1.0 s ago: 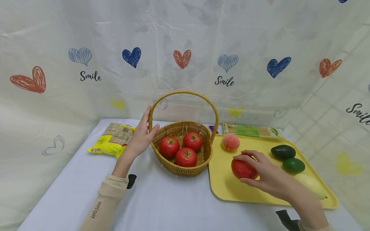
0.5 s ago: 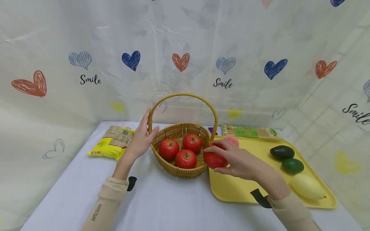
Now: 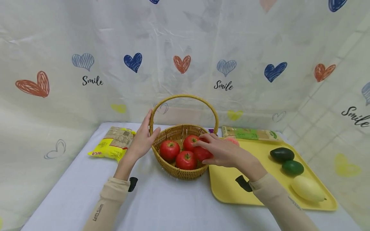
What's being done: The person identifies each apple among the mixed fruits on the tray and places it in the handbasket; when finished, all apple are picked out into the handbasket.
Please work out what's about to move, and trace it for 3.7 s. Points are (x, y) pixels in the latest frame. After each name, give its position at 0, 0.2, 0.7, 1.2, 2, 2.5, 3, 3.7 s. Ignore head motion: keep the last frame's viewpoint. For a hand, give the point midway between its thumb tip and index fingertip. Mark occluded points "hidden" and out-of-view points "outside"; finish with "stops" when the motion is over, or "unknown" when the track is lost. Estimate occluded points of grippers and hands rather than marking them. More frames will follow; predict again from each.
red apple: (203, 151) (200, 151) stops
right hand: (202, 155) (200, 154) (198, 151) (195, 146) (194, 148) (195, 148) (197, 152) (218, 157)

